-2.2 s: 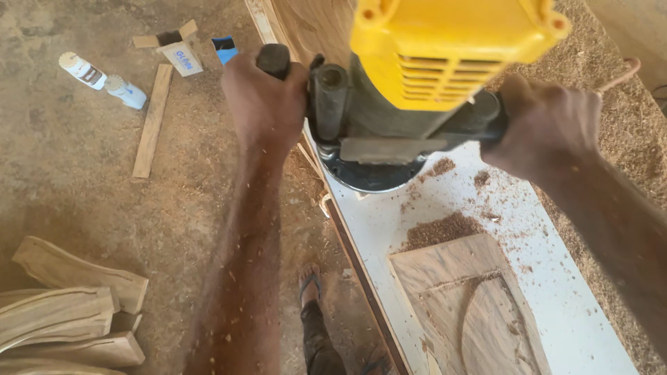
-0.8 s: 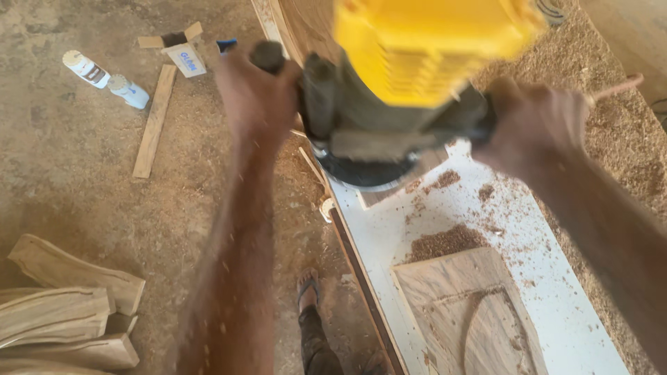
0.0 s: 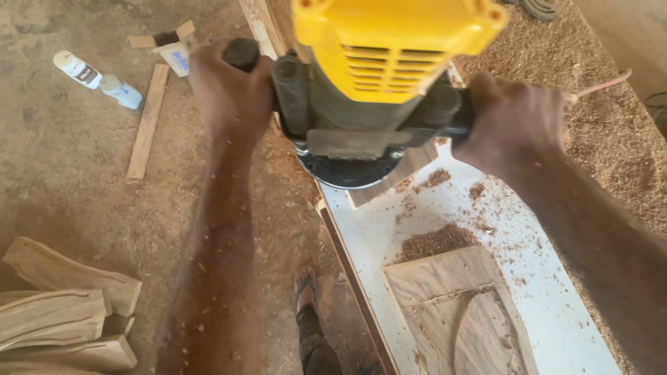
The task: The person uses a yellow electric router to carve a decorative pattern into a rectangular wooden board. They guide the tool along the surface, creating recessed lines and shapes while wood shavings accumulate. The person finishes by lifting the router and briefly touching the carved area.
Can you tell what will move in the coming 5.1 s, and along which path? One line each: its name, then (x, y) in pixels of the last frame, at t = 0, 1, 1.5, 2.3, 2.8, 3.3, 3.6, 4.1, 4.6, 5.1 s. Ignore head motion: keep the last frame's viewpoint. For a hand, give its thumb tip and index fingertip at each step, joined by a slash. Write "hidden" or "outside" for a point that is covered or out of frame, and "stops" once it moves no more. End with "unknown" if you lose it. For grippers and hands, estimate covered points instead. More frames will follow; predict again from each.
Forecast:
yellow and black electric router: (375, 85) (392, 104) (408, 113) (393, 104) (397, 112) (395, 112) (385, 106) (401, 119) (383, 98) (411, 108)
left hand: (265, 62)/(254, 57) (272, 78)/(269, 90) (289, 84)/(282, 93) (282, 77)/(279, 88) (280, 84)/(273, 94) (277, 82)/(269, 90) (278, 77)/(269, 72) (280, 85)/(268, 97) (273, 60)/(268, 61) (292, 79)/(284, 70)
right hand: (468, 118)/(481, 116) (481, 128)/(497, 129) (493, 128)/(516, 132) (486, 146)/(500, 145) (486, 148)/(499, 146) (482, 138)/(499, 145) (478, 140)/(494, 141) (489, 146)/(505, 157) (474, 126)/(491, 128) (482, 146)/(502, 148)

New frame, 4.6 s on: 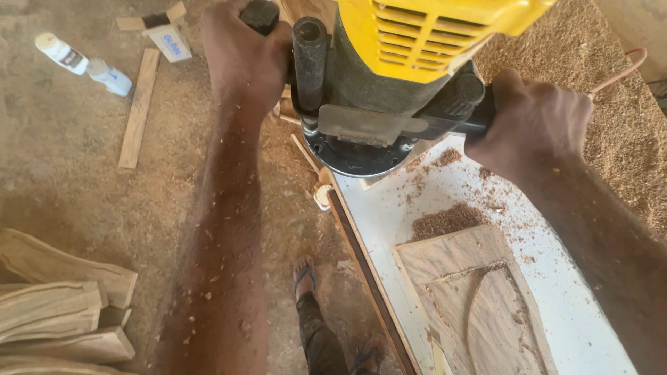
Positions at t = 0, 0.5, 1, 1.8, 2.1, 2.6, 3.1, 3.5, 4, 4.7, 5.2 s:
yellow and black electric router: (396, 73) (425, 84) (424, 64) (497, 71) (484, 73) (462, 80) (435, 69) (411, 60) (373, 36) (341, 5) (406, 54)
left hand: (283, 31)/(277, 33) (303, 51)/(293, 42) (301, 35)/(291, 32) (354, 39)/(347, 40) (347, 43)/(342, 44) (326, 46)/(324, 53) (299, 33)/(295, 47) (278, 29)/(271, 44) (255, 13)/(247, 9) outside (277, 31)/(273, 32)
right hand: (488, 103)/(505, 105) (494, 125)/(515, 126) (504, 113)/(510, 102) (554, 107)/(562, 95) (550, 109)/(563, 96) (532, 114)/(555, 113) (509, 98)/(523, 90) (487, 79)/(496, 67) (464, 54)/(475, 51) (443, 46)/(449, 28) (481, 90)/(484, 81)

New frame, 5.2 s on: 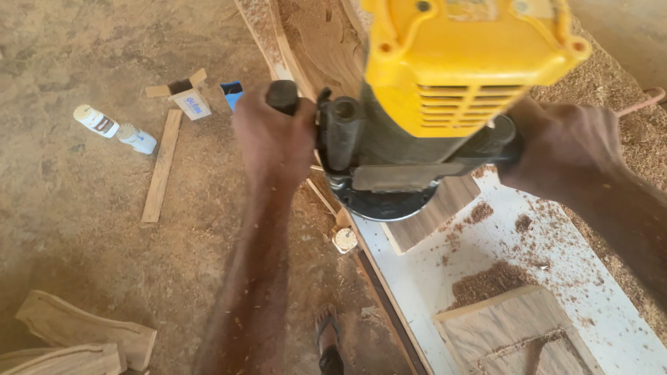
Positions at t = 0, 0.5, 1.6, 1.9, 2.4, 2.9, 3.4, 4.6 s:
yellow and black electric router: (429, 115) (430, 101) (399, 74) (416, 96) (430, 125) (407, 105) (389, 98) (376, 85)
left hand: (301, 105)/(297, 106) (303, 93)/(294, 86) (280, 59)/(271, 60) (290, 75)/(282, 81) (295, 107)/(290, 123) (290, 91)/(280, 86) (280, 83)/(272, 92) (275, 69)/(258, 70)
right hand: (509, 141)/(511, 132) (500, 136)/(510, 124) (481, 117)/(491, 109) (494, 135)/(504, 126) (513, 139)/(511, 123) (497, 126)/(509, 118) (490, 125)/(502, 113) (479, 121)/(492, 107)

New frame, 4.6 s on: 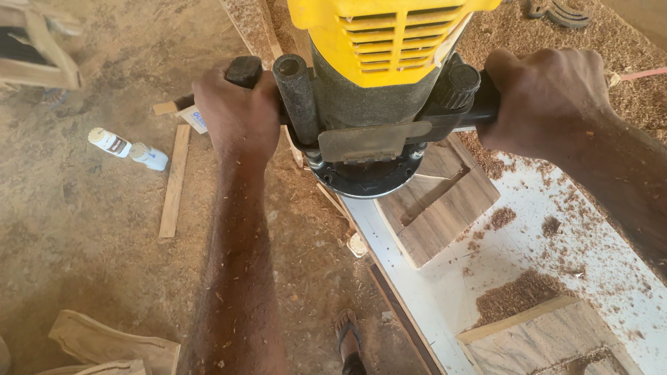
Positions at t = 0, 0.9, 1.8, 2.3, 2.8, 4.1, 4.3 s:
yellow and black electric router: (377, 85) (364, 75) (349, 81) (346, 77) (348, 73) (358, 67) (362, 68)
left hand: (268, 79)/(251, 82) (259, 71)/(247, 72) (255, 67)/(221, 73) (254, 66)/(227, 72) (256, 62)/(238, 69) (272, 48)/(258, 61) (274, 45)/(248, 51)
right hand: (496, 114)/(509, 97) (477, 100)/(493, 84) (463, 104)/(477, 86) (462, 93)/(474, 77) (464, 92)/(477, 78) (473, 103)/(484, 88) (475, 99)/(487, 87)

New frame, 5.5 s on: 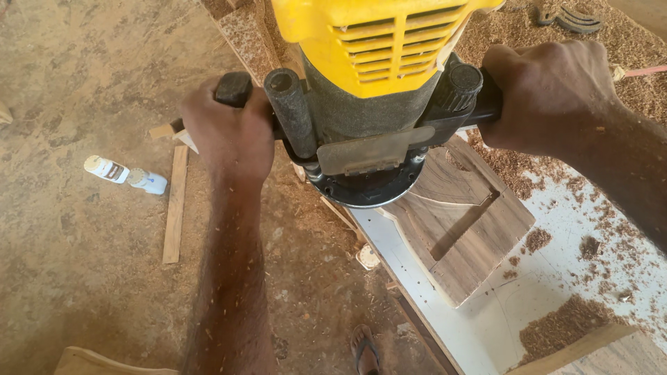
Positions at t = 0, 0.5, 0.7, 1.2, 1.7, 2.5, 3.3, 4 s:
yellow and black electric router: (373, 96) (367, 103) (364, 105) (312, 84) (305, 59) (328, 60) (320, 117) (310, 87)
left hand: (257, 97)/(251, 115) (247, 110)/(245, 133) (244, 110)/(242, 131) (217, 78)/(222, 79) (217, 60)/(219, 69) (239, 68)/(229, 88) (238, 117)/(231, 117) (241, 68)/(245, 74)
right hand: (493, 101)/(508, 91) (485, 100)/(498, 87) (482, 104)/(491, 84) (452, 102)/(458, 82) (439, 84)/(441, 60) (452, 101)/(458, 83) (422, 138)/(431, 107) (427, 140)/(428, 108)

